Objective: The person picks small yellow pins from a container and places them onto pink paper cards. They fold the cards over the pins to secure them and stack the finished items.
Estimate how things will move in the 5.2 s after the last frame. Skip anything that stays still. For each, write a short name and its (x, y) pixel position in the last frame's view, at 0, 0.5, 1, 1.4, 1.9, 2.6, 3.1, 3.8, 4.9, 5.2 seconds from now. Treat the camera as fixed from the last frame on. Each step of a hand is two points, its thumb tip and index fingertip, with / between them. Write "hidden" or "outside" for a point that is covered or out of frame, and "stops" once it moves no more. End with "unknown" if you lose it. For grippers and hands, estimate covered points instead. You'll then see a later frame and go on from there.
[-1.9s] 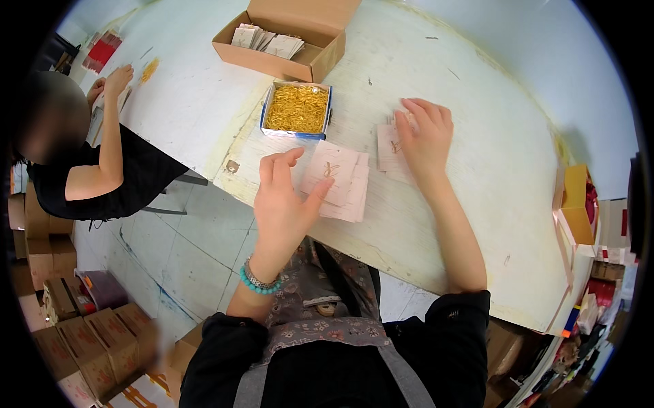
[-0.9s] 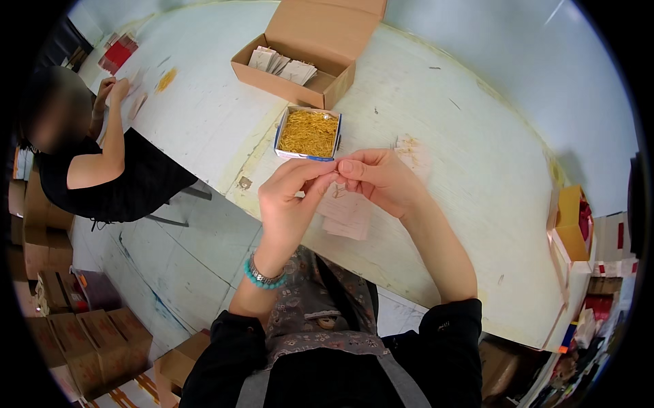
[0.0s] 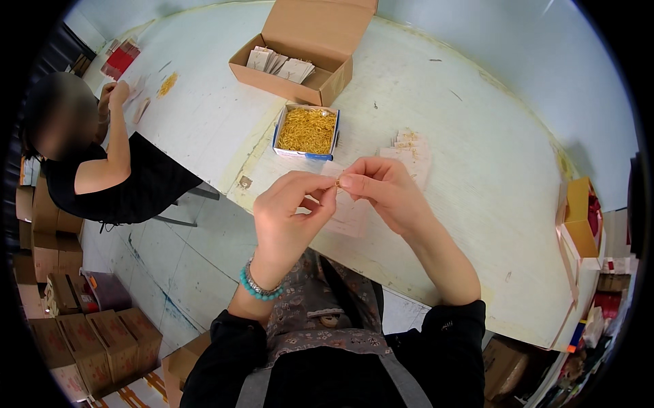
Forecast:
pink paper card: (339, 196) (339, 196) (337, 189) (334, 186) (341, 192) (339, 193) (341, 195) (353, 198) (396, 181) (396, 181)
small gold safety pin: (338, 184) (335, 183) (358, 168) (356, 172) (355, 171) (356, 175) (351, 176) (362, 160) hidden hidden
small gold safety pin: hidden hidden hidden hidden hidden hidden hidden hidden (318, 131) (328, 156)
left hand: (330, 190)/(329, 182) (328, 189)/(323, 184) (330, 186)/(314, 175) (327, 185)/(321, 190) (333, 186)/(326, 182) (329, 187)/(319, 188) (329, 189)/(321, 187) (340, 199)/(330, 199) (320, 184)/(313, 175) (327, 166)/(320, 155)
right hand: (345, 183)/(341, 183) (342, 180)/(338, 182) (361, 164)/(362, 168) (359, 171)/(361, 173) (359, 170)/(365, 177) (359, 175)/(366, 181) (355, 178)/(362, 183) (366, 159)/(365, 161) (324, 133)/(324, 132) (333, 154)/(327, 157)

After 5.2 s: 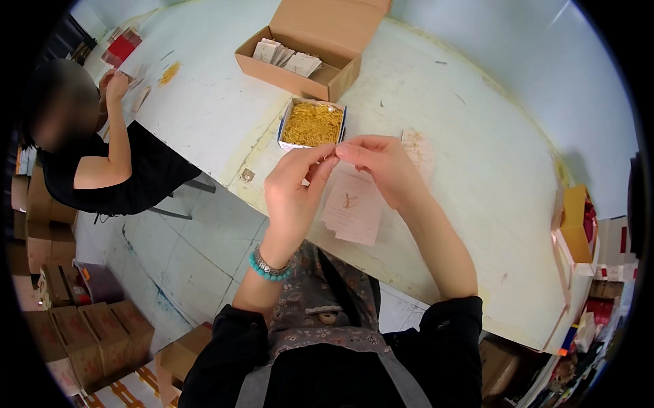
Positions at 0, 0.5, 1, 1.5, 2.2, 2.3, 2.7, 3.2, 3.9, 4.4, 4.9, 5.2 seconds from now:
stack of pink cards with gold pins: (418, 153) (418, 153) (418, 153) (418, 153) (418, 153) (418, 153) (418, 153) (418, 153) (410, 167) (411, 170) (414, 165) (424, 157)
pink paper card: (348, 201) (348, 201) (348, 201) (348, 201) (344, 201) (340, 197) (340, 194) (353, 182) (404, 178) hidden hidden hidden
small gold safety pin: (336, 152) (334, 189) (331, 191) (334, 192) (369, 163) (367, 166) (355, 171) (363, 161) (415, 143) hidden hidden hidden
left hand: (334, 162)/(329, 150) (339, 194)/(336, 183) (333, 195)/(332, 185) (335, 195)/(328, 195) (342, 191)/(330, 193) (337, 188)/(328, 190) (339, 187)/(330, 185) (357, 197)/(339, 200) (396, 177)/(395, 137) (392, 176)/(420, 125) (394, 173)/(409, 140) (404, 164)/(417, 133)
right hand: (341, 150)/(334, 153) (351, 189)/(338, 193) (347, 193)/(336, 200) (340, 195)/(336, 192) (373, 158)/(376, 165) (371, 161)/(374, 167) (357, 172)/(366, 179) (370, 156)/(374, 160) (416, 151)/(422, 146) (395, 197)/(427, 152) (396, 186)/(430, 141) (407, 175)/(434, 143)

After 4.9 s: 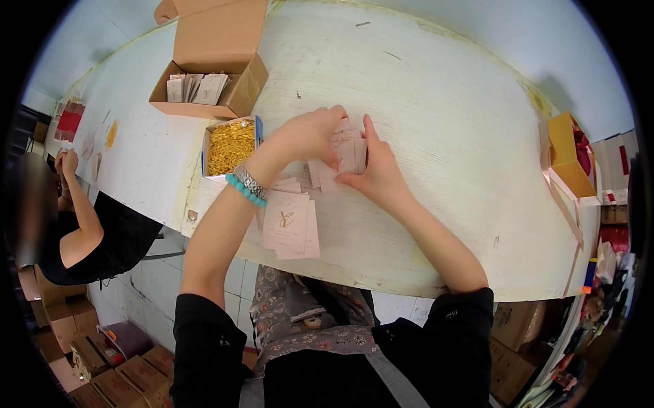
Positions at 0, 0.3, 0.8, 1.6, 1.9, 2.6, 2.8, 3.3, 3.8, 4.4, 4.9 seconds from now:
stack of pink cards with gold pins: (345, 153) (349, 142) (322, 140) (326, 136) (325, 138) (326, 148) (330, 148) (336, 149) (337, 138) (328, 150) (320, 118)
left hand: (332, 165)/(341, 122) (335, 154)/(338, 116) (324, 161)/(329, 117) (322, 155)/(329, 100) (322, 156)/(331, 103) (328, 159)/(330, 105) (327, 157)/(330, 111) (327, 155)/(330, 137) (336, 154)/(331, 117) (309, 161)/(326, 131) (307, 138)/(290, 73)
right hand: (341, 177)/(365, 116) (345, 164)/(367, 118) (364, 153)/(341, 131) (331, 151)/(324, 119) (333, 133)/(337, 131) (341, 125)/(345, 123) (351, 119)/(354, 116) (351, 123)/(354, 123) (345, 144)/(346, 119) (343, 157)/(334, 136) (334, 115)/(334, 96)

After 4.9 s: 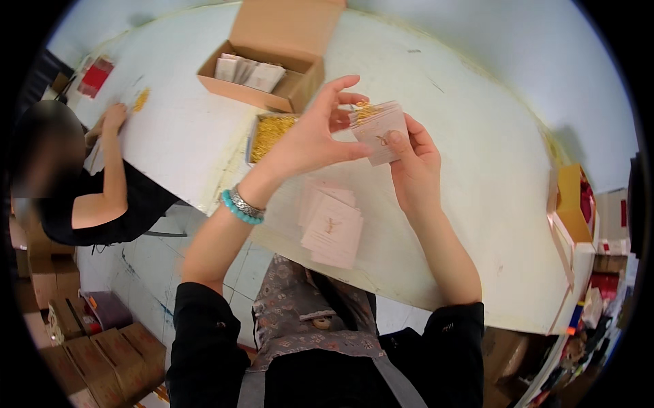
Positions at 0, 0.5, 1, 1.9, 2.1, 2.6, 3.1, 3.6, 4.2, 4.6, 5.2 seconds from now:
stack of pink cards with gold pins: (378, 133) (284, 56) (253, 83) (219, 75) (220, 77) (214, 68) stops
stack of plain pink cards: (330, 222) (330, 222) (330, 222) (330, 222) (330, 222) (330, 222) (330, 222) (316, 219) (325, 222) stops
pink paper card: (330, 225) (330, 225) (330, 225) (330, 225) (330, 225) (330, 225) (330, 225) (316, 214) (314, 211) (314, 211) hidden
small gold safety pin: hidden hidden hidden hidden hidden hidden hidden hidden (287, 143) (295, 149) (281, 225)
left hand: (365, 148)/(360, 84) (272, 61)/(278, 41) (243, 84)/(259, 70) (207, 78)/(219, 65) (206, 82)/(218, 69) (190, 57)/(203, 27) (295, 215)/(288, 185) (340, 249)/(312, 190) (317, 232)/(298, 193) (276, 181)/(268, 159) (290, 232)/(282, 220)
right hand: (392, 133)/(392, 115) (318, 78)/(321, 59) (336, 109)/(334, 99) (335, 117)/(331, 109) (338, 118)/(333, 113) (342, 112)/(337, 107) (327, 190)/(341, 178) (314, 179)/(317, 164) (290, 141)/(293, 138) (297, 151)/(298, 153) (293, 222)/(281, 228)

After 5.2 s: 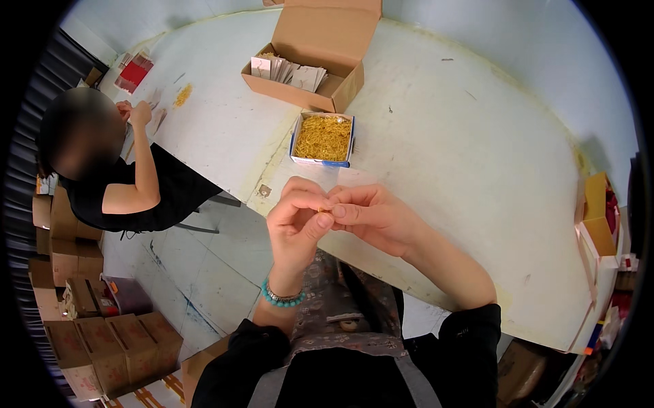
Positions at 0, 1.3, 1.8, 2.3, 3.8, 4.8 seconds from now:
pink paper card: hidden (342, 190) (358, 191) (359, 194) (430, 153) (430, 153)
small gold safety pin: (325, 211) (362, 167) (362, 173) (365, 170) hidden hidden
small gold safety pin: hidden hidden hidden hidden (335, 136) (348, 199)
left hand: (333, 218)/(326, 206) (328, 182)/(316, 187) (350, 191)/(342, 185) (357, 191)/(345, 186) (310, 184)/(316, 178) (339, 204)/(337, 190)
right hand: (337, 208)/(325, 215) (366, 167)/(371, 171) (369, 176)/(375, 176) (374, 171)/(378, 172) (341, 137)/(341, 136) (354, 197)/(355, 199)

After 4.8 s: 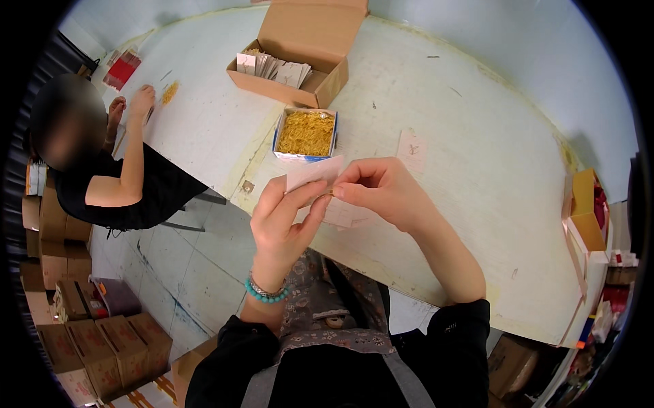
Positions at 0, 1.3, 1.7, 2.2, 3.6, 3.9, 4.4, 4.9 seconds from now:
pink paper card: (313, 174) (338, 186) (375, 178) (398, 146) (407, 153) stops
pink paper card: hidden hidden hidden (344, 193) (333, 212) (333, 212) (333, 212) (328, 192)
small gold safety pin: (330, 193) (353, 170) (375, 143) hidden hidden hidden hidden hidden
small gold safety pin: hidden hidden hidden hidden (327, 181) (324, 179) (336, 170) (344, 172)
left hand: (321, 198)/(318, 184) (332, 203)/(335, 196) (362, 201)/(362, 190) (344, 185)/(319, 164) (328, 188)/(326, 177) (330, 187)/(330, 174) (330, 184)/(324, 175) (321, 180)/(309, 174)
right hand: (336, 191)/(337, 194) (361, 175)/(368, 176) (382, 142)/(380, 141) (393, 123)/(398, 119) (334, 175)/(324, 183) (337, 175)/(324, 184) (346, 168)/(344, 164) (348, 170)/(349, 172)

